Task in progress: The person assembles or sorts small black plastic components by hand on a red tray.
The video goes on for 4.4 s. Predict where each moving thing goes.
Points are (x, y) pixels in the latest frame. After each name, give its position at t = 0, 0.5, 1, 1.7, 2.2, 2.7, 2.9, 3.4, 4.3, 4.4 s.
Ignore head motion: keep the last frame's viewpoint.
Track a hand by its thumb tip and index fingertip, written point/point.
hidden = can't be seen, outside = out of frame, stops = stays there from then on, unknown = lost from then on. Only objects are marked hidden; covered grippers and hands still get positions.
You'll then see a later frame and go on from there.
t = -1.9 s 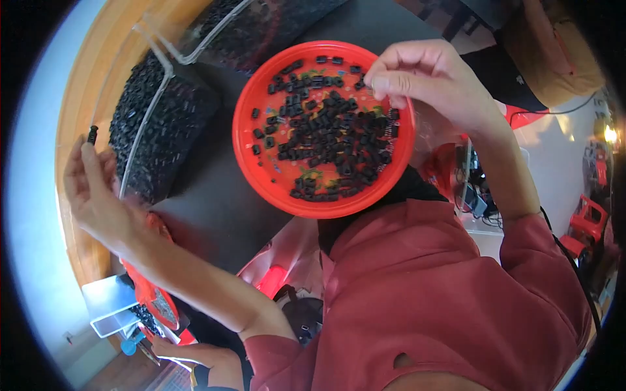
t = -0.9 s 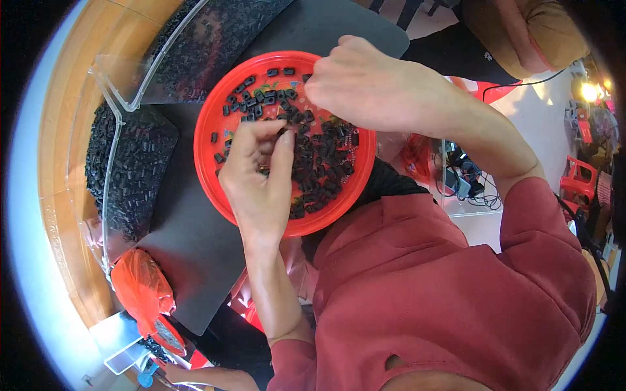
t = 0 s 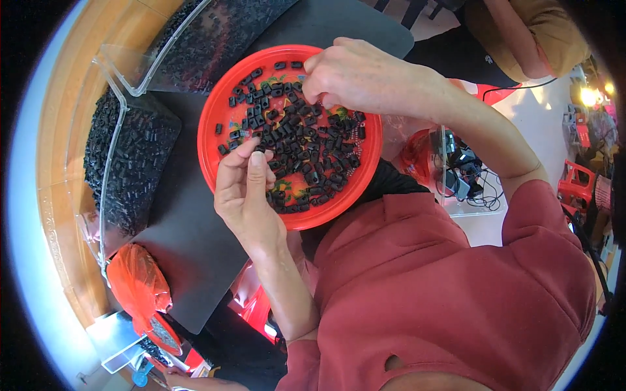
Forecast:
small black plastic housing: (259, 149) (262, 151) (257, 162) (258, 165) (264, 161) (267, 159) (267, 158) (265, 159) (276, 163) (278, 165)
small black plastic insert: hidden hidden hidden hidden hidden (290, 126) (277, 131) (269, 151) (278, 157) (280, 160)
left hand: (256, 155)/(249, 140) (258, 157)/(253, 147) (255, 165)/(250, 157) (251, 171)/(249, 161) (258, 165)/(254, 154) (261, 163)/(257, 153) (260, 160)/(257, 151) (261, 161)/(254, 153) (272, 168)/(266, 161) (275, 168)/(268, 163)
right hand: (329, 102)/(325, 96) (300, 132)/(301, 123) (265, 168)/(240, 135) (331, 132)/(335, 128) (326, 127)/(328, 120) (302, 130)/(299, 124) (291, 131)/(283, 126) (284, 149)/(256, 140) (297, 161)/(305, 162) (297, 162)/(303, 165)

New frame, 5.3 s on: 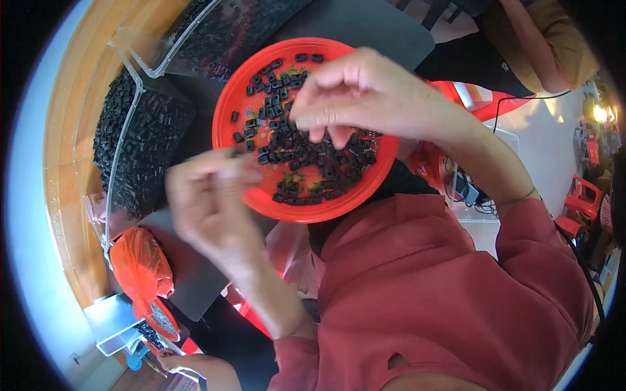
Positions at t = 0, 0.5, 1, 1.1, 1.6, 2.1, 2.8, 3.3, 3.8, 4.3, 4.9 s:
small black plastic housing: hidden hidden hidden hidden hidden hidden (290, 142) (296, 142) (283, 153) (271, 163) (276, 159)
left hand: (219, 164)/(213, 160) (262, 131)/(259, 118) (349, 115)/(351, 103) (344, 115)/(345, 105) (340, 125)/(339, 117) (328, 113)/(322, 102) (288, 147)/(281, 126) (291, 147)/(282, 132) (290, 163)/(286, 147) (262, 171)/(262, 155) (266, 164)/(268, 151)
right hand: (304, 125)/(305, 127) (369, 102)/(370, 97) (390, 80)/(391, 78) (393, 80)/(393, 78) (376, 123)/(383, 111) (363, 84)/(369, 81) (360, 83)/(368, 81) (331, 134)/(326, 120) (303, 153)/(282, 120) (332, 128)/(343, 113) (332, 123)/(337, 112)

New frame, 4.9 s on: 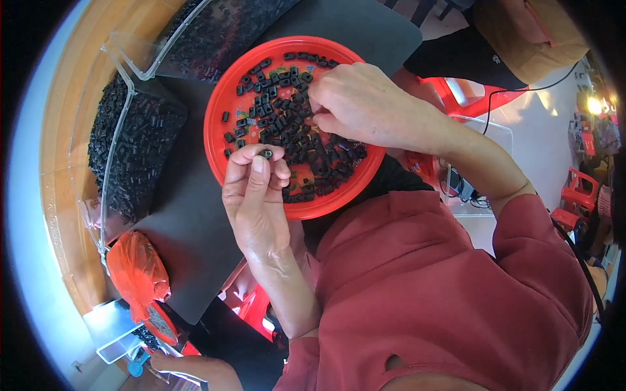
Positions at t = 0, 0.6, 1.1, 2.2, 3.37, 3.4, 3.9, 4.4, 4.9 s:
small black plastic housing: (266, 154) (286, 154) (289, 154) (286, 130) (251, 150) (252, 149) (273, 147) (287, 155) (282, 165)
left hand: (256, 160)/(258, 147) (273, 154)/(281, 141) (269, 147)/(271, 138) (274, 137)/(271, 119) (244, 162)/(242, 144) (247, 161)/(244, 142) (273, 153)/(265, 146) (285, 163)/(278, 155) (268, 170)/(260, 166)
right hand: (321, 119)/(327, 108) (302, 148)/(292, 137) (300, 149)/(278, 144) (307, 137)/(316, 130) (314, 131)/(319, 126) (313, 130)/(318, 125) (285, 141)/(281, 135) (302, 157)/(303, 155) (296, 172)/(300, 162)

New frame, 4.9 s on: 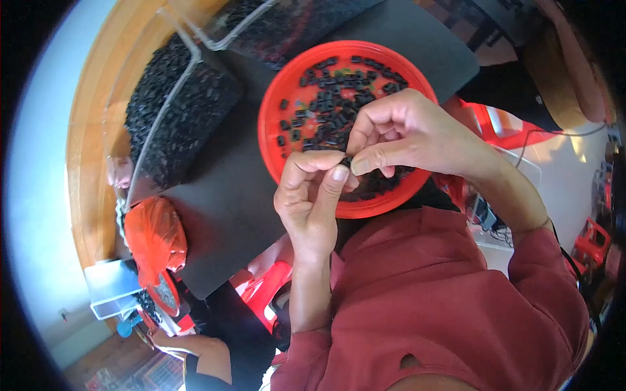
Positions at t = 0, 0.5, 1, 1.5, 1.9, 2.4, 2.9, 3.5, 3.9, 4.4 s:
tiny metal spring: hidden hidden hidden hidden hidden (379, 111) (387, 115) (396, 120) (390, 126) hidden
left hand: (330, 164)/(323, 158) (102, 141)/(94, 134) (401, 124)/(400, 116) (399, 134)/(394, 126) (381, 127)/(379, 117) (375, 116)/(373, 112) (381, 122)/(377, 114) (387, 125)/(387, 117) (386, 134)/(385, 124) (381, 147)/(353, 109)
right hand: (359, 172)/(363, 163) (421, 88)/(412, 88) (436, 97)/(430, 92) (420, 113)/(420, 111) (412, 110)/(412, 97) (393, 118)/(394, 105) (407, 106)/(405, 100) (416, 106)/(414, 97) (407, 130)/(404, 120) (398, 140)/(398, 132)

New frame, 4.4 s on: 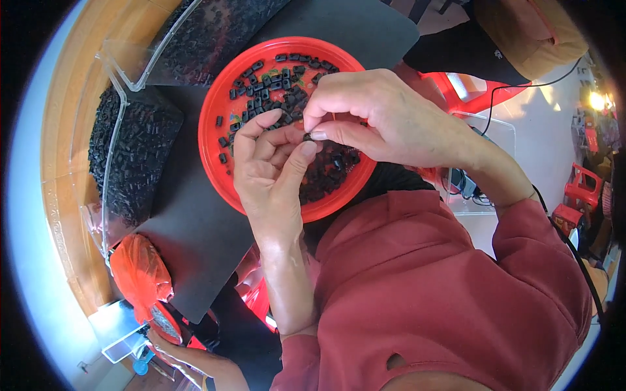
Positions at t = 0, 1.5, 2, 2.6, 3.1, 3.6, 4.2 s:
small black plastic housing: (309, 139) (278, 155) (310, 199) (332, 242) (355, 226) (358, 227) (361, 228)
left hand: (313, 145)/(277, 112) (277, 165)/(279, 142) (296, 196)/(302, 174) (324, 243)/(315, 234) (351, 227)/(340, 224) (351, 220)/(350, 223) (354, 228)/(350, 230)
right hand: (324, 135)/(324, 126) (297, 166)/(290, 150) (330, 216)/(320, 203) (354, 250)/(348, 244) (373, 232)/(367, 223) (379, 230)/(376, 222) (379, 234)/(375, 235)

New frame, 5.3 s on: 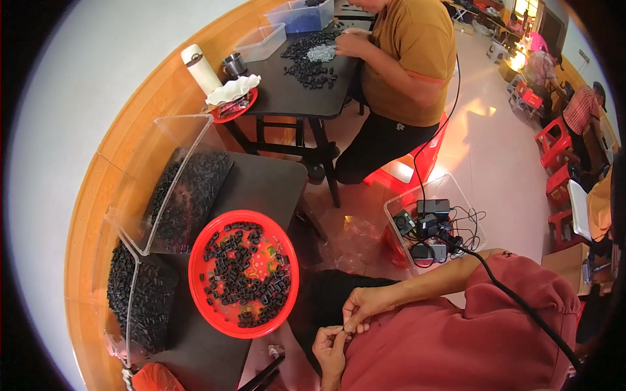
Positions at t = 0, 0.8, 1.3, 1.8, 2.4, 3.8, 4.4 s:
small black plastic housing: (348, 335) (66, 325) hidden hidden hidden hidden hidden
small black plastic housing: hidden hidden hidden hidden (242, 301) (220, 314) (222, 324)
left hand: (343, 331)/(339, 330) (76, 336)/(63, 334) (216, 288)/(212, 284) (242, 266)/(236, 264) (243, 305)/(236, 297) (219, 322)/(214, 311) (219, 331)/(216, 322)
right hand: (346, 330)/(348, 331) (345, 317)/(352, 319) (342, 322)/(350, 322) (315, 278)/(318, 275) (275, 246)/(278, 241) (250, 269)/(246, 265) (269, 279)/(272, 274)

